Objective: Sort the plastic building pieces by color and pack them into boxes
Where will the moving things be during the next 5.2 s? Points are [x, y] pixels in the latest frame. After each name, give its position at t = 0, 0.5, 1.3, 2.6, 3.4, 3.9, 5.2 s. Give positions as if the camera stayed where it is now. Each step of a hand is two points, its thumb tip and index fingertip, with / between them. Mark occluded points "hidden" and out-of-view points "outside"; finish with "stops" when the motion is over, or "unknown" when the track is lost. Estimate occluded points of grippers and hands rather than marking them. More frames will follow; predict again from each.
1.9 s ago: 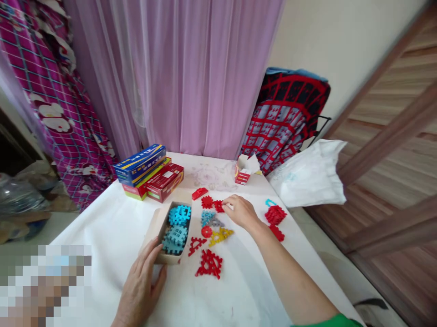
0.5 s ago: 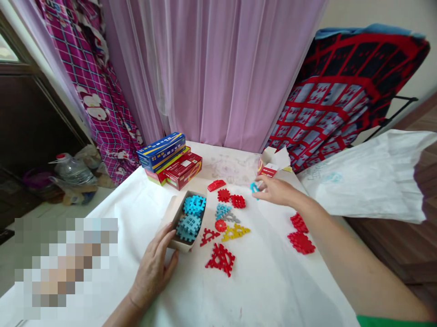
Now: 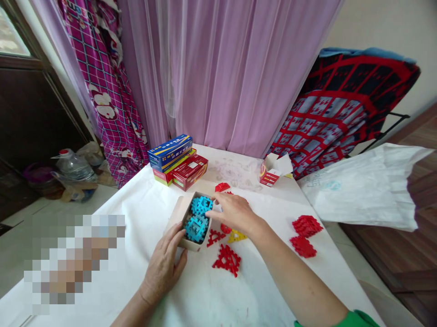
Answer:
blue triangular building piece: [227, 212] [227, 212] [227, 214] [205, 213] [198, 222] hidden hidden
right hand: [208, 212]/[211, 202] [227, 217]/[222, 205] [229, 217]/[225, 210] [206, 216]/[205, 215] [204, 223]/[197, 213] [204, 216]/[200, 211] [202, 229]/[194, 225]

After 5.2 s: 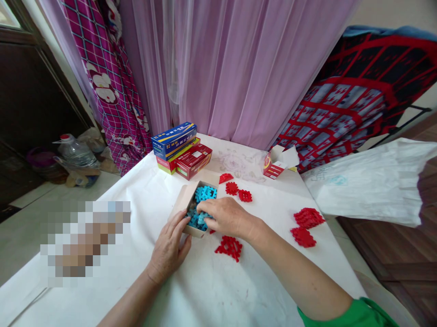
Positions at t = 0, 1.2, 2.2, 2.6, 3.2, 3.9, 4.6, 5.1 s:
right hand: [205, 217]/[197, 212] [204, 214]/[196, 212] [207, 208]/[203, 204] [200, 215]/[198, 212] [208, 205]/[205, 204] [205, 205]/[204, 206] [241, 194]/[237, 195] [233, 209]/[232, 204]

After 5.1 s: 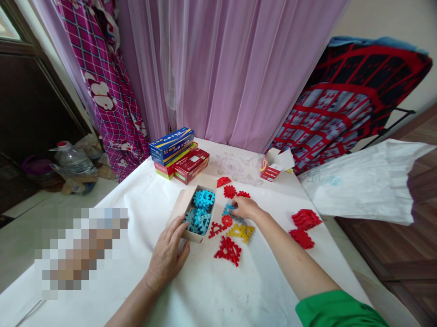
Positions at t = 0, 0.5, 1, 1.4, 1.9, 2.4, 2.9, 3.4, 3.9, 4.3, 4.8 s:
blue triangular building piece: [229, 210] [231, 198] [206, 203] [203, 203] [203, 203] [203, 203] [203, 203] [203, 203] [203, 203] hidden hidden
gray triangular building piece: [239, 220] [239, 220] [239, 220] [239, 220] [239, 220] [237, 217] [233, 205] hidden hidden hidden hidden
right hand: [232, 213]/[231, 208] [234, 203]/[234, 203] [216, 201]/[212, 197] [216, 203]/[211, 203] [234, 196]/[230, 198] [241, 224]/[240, 218] [238, 209]/[229, 198] [213, 207]/[201, 203] [235, 205]/[227, 203] [203, 208]/[204, 208] [201, 208]/[203, 208]

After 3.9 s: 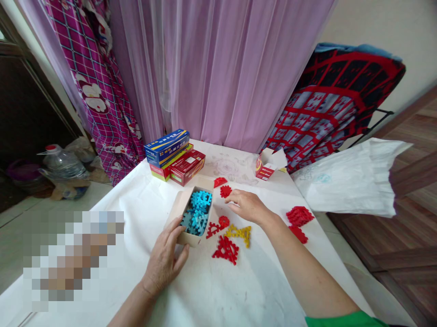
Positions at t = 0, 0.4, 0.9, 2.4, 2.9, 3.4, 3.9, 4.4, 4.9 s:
white and red cardboard box: [195, 215] [195, 215] [195, 215] [195, 215] [195, 215] [191, 215] [185, 222] stops
left hand: [184, 244]/[185, 229] [184, 243]/[186, 228] [184, 243]/[186, 228] [183, 244]/[186, 227] [183, 243]/[186, 227] [173, 234]/[173, 221] [153, 232]/[158, 220] [156, 225]/[139, 215] [172, 230]/[152, 216]
right hand: [231, 205]/[224, 203] [200, 208]/[201, 209] [198, 209]/[200, 209] [211, 194]/[208, 194] [210, 195]/[206, 195] [216, 185]/[208, 196] [209, 210]/[205, 201] [209, 212]/[202, 199] [208, 216]/[202, 204]

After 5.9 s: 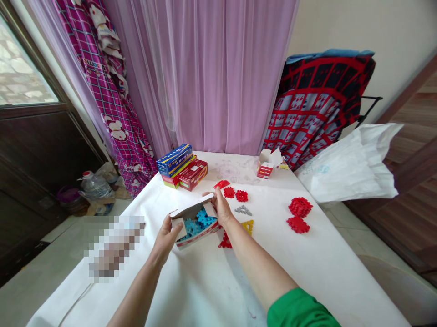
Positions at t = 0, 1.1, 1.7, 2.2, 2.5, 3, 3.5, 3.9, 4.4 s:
white and red cardboard box: [195, 223] [195, 225] [197, 225] [196, 224] [197, 223] [195, 223] [197, 224] [196, 190] [190, 160]
left hand: [182, 220]/[179, 211] [178, 212]/[178, 204] [181, 220]/[181, 216] [183, 232]/[183, 214] [184, 230]/[185, 215] [182, 234]/[189, 220] [183, 239]/[183, 214] [188, 194]/[185, 179] [190, 161]/[183, 157]
right hand: [213, 188]/[201, 196] [207, 195]/[203, 196] [207, 209]/[203, 207] [210, 219]/[201, 209] [210, 217]/[201, 211] [210, 222]/[202, 213] [210, 226]/[205, 210] [234, 220]/[229, 207] [269, 180]/[265, 172]

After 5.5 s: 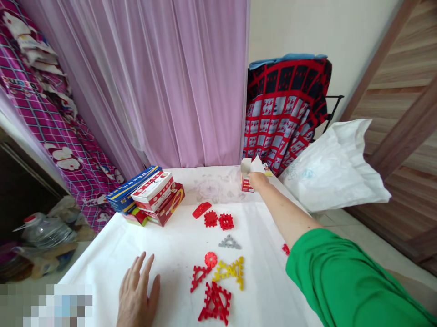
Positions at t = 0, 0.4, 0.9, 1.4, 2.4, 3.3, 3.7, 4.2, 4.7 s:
red cardboard box with yellow logo: [251, 175] [253, 179] [204, 218] [146, 285] [165, 277] [166, 273] [167, 276] [162, 278] [167, 270]
left hand: [154, 278]/[151, 256] [158, 276]/[157, 253] [131, 295]/[124, 267] [95, 301]/[101, 270] outside/[121, 323] [135, 293]/[146, 286] [112, 297]/[132, 276] outside/[211, 321] outside/[195, 319]
right hand: [250, 180]/[247, 180] [253, 180]/[250, 180] [242, 220]/[229, 221] [198, 255]/[182, 263] [220, 313]/[217, 291] [239, 291]/[234, 279] [291, 256]/[303, 239] stops

